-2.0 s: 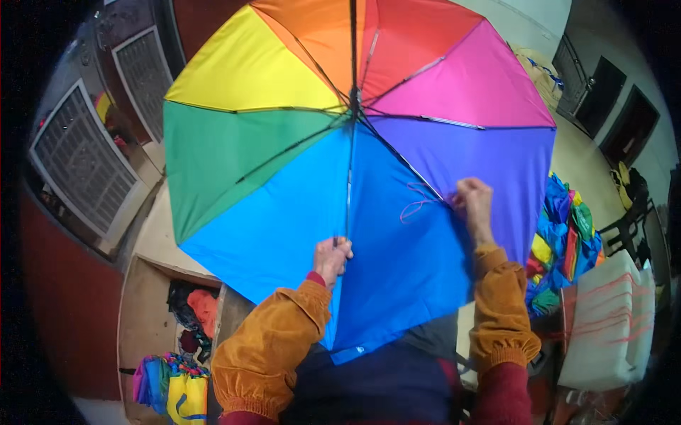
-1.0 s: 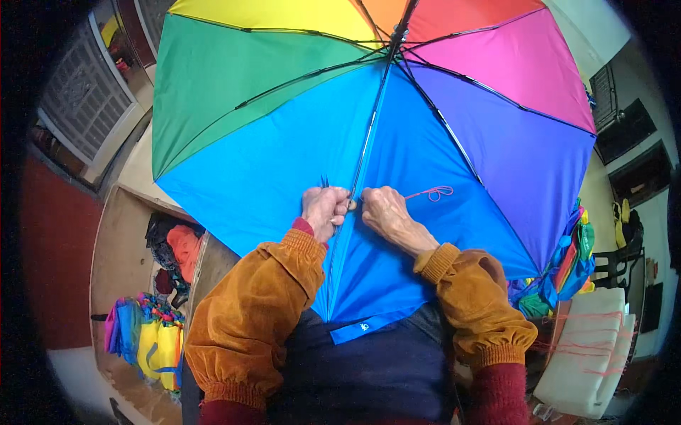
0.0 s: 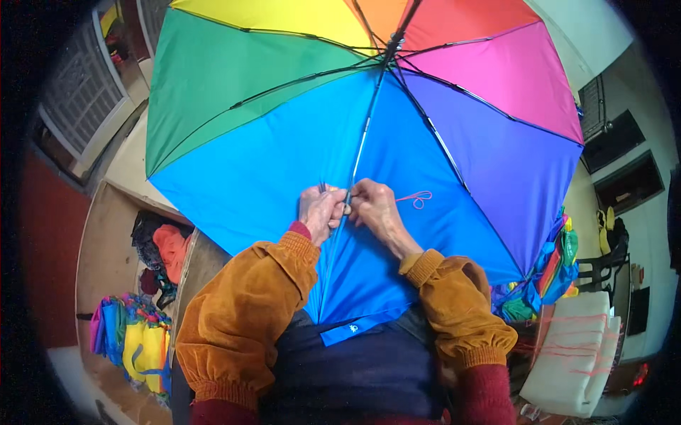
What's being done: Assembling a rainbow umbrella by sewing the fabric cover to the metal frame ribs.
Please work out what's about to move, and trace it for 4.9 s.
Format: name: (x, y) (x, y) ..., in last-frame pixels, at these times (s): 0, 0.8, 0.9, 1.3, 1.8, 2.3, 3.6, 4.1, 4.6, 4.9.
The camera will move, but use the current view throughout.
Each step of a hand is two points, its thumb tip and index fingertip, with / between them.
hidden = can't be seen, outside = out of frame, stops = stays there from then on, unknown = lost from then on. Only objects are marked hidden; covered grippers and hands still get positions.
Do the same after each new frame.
left hand: (343, 191)/(339, 196) (344, 192)/(343, 197) (347, 195)/(344, 200) (342, 189)/(338, 194) (346, 191)/(342, 196) (349, 194)/(346, 199) (364, 196)/(365, 198) (359, 199)/(354, 208) (348, 195)/(346, 203) (351, 193)/(349, 200)
right hand: (355, 194)/(354, 196) (356, 184)/(361, 205) (357, 187)/(362, 207) (356, 189)/(361, 206) (357, 190)/(363, 205) (357, 196)/(360, 208) (431, 162)/(423, 162) (403, 192)/(406, 196) (376, 212)/(378, 214) (373, 207)/(373, 209)

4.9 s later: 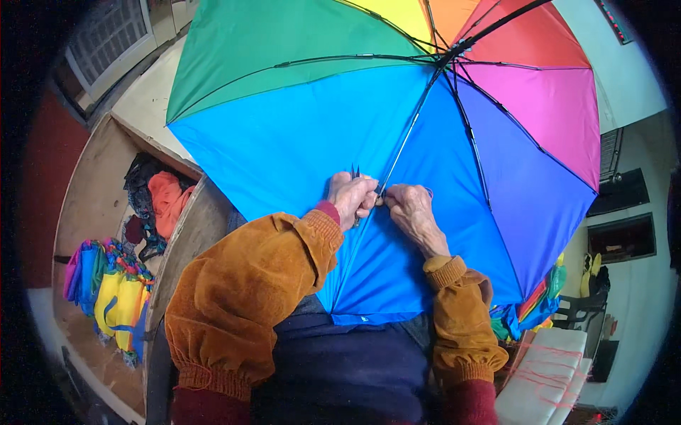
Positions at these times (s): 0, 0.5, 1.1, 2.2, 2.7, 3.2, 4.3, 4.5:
needle with pink thread: (428, 192) (405, 190) (376, 187) hidden (387, 193) (384, 194) (409, 179) (411, 188)
left hand: (376, 180)/(372, 187) (376, 175)/(368, 180) (371, 177)/(366, 182) (377, 183)/(374, 187) (377, 183)/(374, 188) (371, 180)/(369, 186) (385, 198)/(378, 192) (384, 196)/(376, 192)
right hand: (393, 200)/(392, 201) (390, 178)/(390, 187) (389, 176)/(386, 196) (394, 198)/(396, 198) (401, 197)/(402, 199) (393, 195)/(392, 194) (441, 165)/(435, 166) (445, 171)/(446, 178)

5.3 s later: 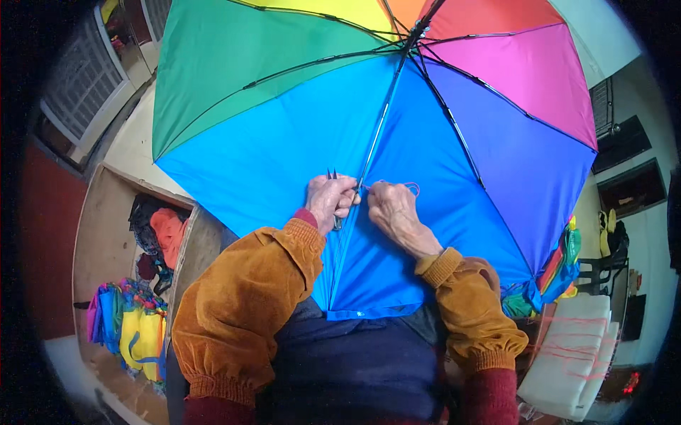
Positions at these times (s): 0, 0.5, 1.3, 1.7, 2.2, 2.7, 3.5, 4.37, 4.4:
open rainbow umbrella: (405, 53) (409, 53) (428, 53) (434, 54) (414, 42) (409, 46) stops
small black thread snips: (332, 180) (330, 179) (316, 178) (323, 174) (352, 176) (333, 163) (322, 167) (351, 179) (352, 179)
needle with pink thread: (379, 183) (380, 183) (378, 182) (394, 166) (434, 126) (381, 154) (373, 160) (409, 162) (408, 161)
left hand: (354, 180)/(353, 185) (353, 178)/(352, 184) (330, 167)/(328, 175) (344, 172)/(338, 178) (370, 177)/(362, 177) (351, 161)/(346, 171) (337, 158)/(338, 160) (354, 180)/(347, 184) (354, 180)/(348, 184)
right hand: (374, 199)/(375, 198) (375, 201)/(376, 202) (331, 187)/(337, 181) (348, 143)/(350, 144) (482, 57)/(467, 67) (365, 176)/(364, 175) (393, 138)/(387, 146) (437, 128)/(434, 138) (435, 128)/(432, 139)

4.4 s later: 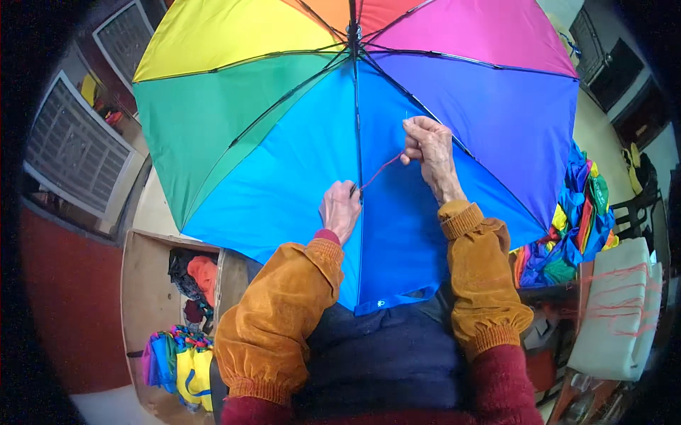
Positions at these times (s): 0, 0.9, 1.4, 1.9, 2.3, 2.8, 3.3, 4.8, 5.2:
open rainbow umbrella: (354, 55) (343, 58) (340, 58) (345, 59) (349, 57) (345, 58) (344, 58) (359, 53) (356, 66)
small black thread snips: (353, 191) (336, 178) (327, 180) (334, 180) (344, 186) (356, 187) (354, 183) (354, 168) (356, 193)
needle with pink thread: (392, 160) (364, 159) (360, 159) (375, 159) (384, 147) (385, 142) (401, 124) (460, 81) (422, 146)
left hand: (356, 192)/(351, 196) (349, 177)/(349, 185) (343, 175)/(342, 183) (351, 177)/(350, 182) (359, 190)/(357, 190) (359, 188)/(356, 186) (357, 187)/(353, 184) (358, 173)/(348, 176) (369, 196)/(356, 201)
right hand: (407, 121)/(407, 133) (371, 160)/(378, 167) (359, 179)/(361, 179) (391, 113)/(389, 119) (410, 86)/(409, 93) (406, 80)/(407, 89) (441, 46)/(436, 53) (472, 60)/(463, 70) (426, 140)/(426, 146)

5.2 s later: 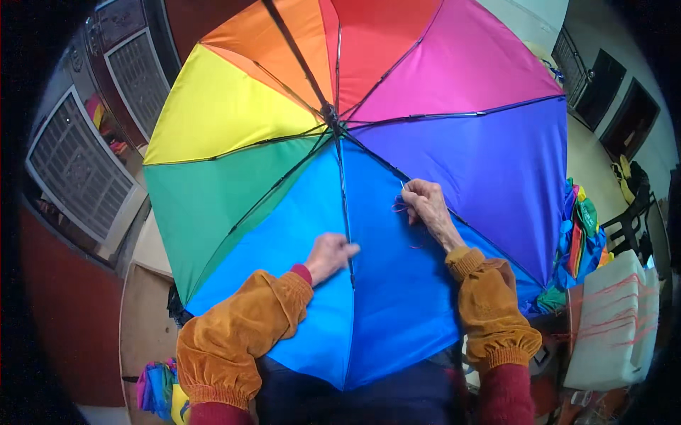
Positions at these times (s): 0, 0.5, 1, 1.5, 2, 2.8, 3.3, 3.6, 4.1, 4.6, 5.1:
open rainbow umbrella: (337, 131) (333, 133) (331, 131) (331, 131) (328, 133) (321, 137) (326, 136) (328, 135) (328, 134) (325, 135) (323, 138)
small black thread snips: (343, 245) (328, 197) (323, 204) (326, 203) (325, 200) (330, 205) (338, 200) (328, 202) stops
needle with pink thread: (401, 200) (405, 204) (409, 208) (401, 210) (361, 198) (371, 192) (359, 196) (369, 191) (397, 186) (360, 204) (363, 205)
left hand: (354, 248)/(343, 252) (345, 199)/(347, 203) (340, 201)/(341, 206) (343, 195)/(342, 200) (338, 194)/(338, 200) (342, 196)/(344, 202) (351, 192)/(351, 200) (340, 195)/(344, 202) (344, 199)/(344, 205) stops
right hand: (405, 194)/(405, 200) (391, 187)/(394, 191) (363, 207)/(364, 208) (359, 204)/(358, 203) (373, 199)/(369, 195) (358, 215)/(370, 221) (364, 196)/(367, 194) (382, 186)/(383, 186) (434, 158)/(433, 160) (368, 204)/(371, 206) (369, 204)/(373, 206)

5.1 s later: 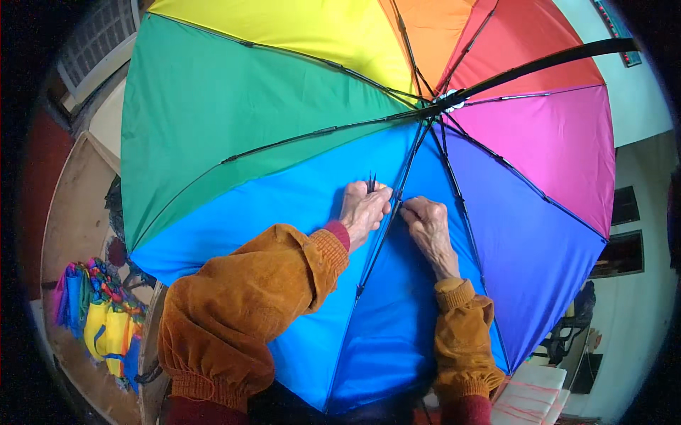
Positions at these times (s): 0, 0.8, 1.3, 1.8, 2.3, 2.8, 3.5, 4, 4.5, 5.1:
small black thread snips: (371, 186) (358, 178) (369, 182) (362, 180) (367, 180) (385, 194) (367, 182) (373, 180) (364, 179) (389, 192)
needle with pink thread: (400, 206) (404, 198) (402, 195) (402, 195) (402, 195) (436, 198) (444, 212) hidden hidden (474, 168)
left hand: (391, 190)/(387, 200) (384, 181)/(378, 189) (391, 187)/(383, 194) (385, 181)/(380, 186) (390, 184)/(387, 189) (401, 203)/(388, 201) (387, 189)/(383, 198) (395, 183)/(390, 193) (380, 171)/(378, 185) (409, 192)/(404, 187)
right hand: (408, 209)/(410, 213) (415, 195)/(413, 191) (417, 195)/(417, 191) (415, 204)/(415, 204) (418, 206)/(419, 204) (484, 192)/(481, 193) (406, 208)/(409, 213) (408, 197)/(405, 193) (400, 189)/(403, 193) (543, 118)/(532, 129)

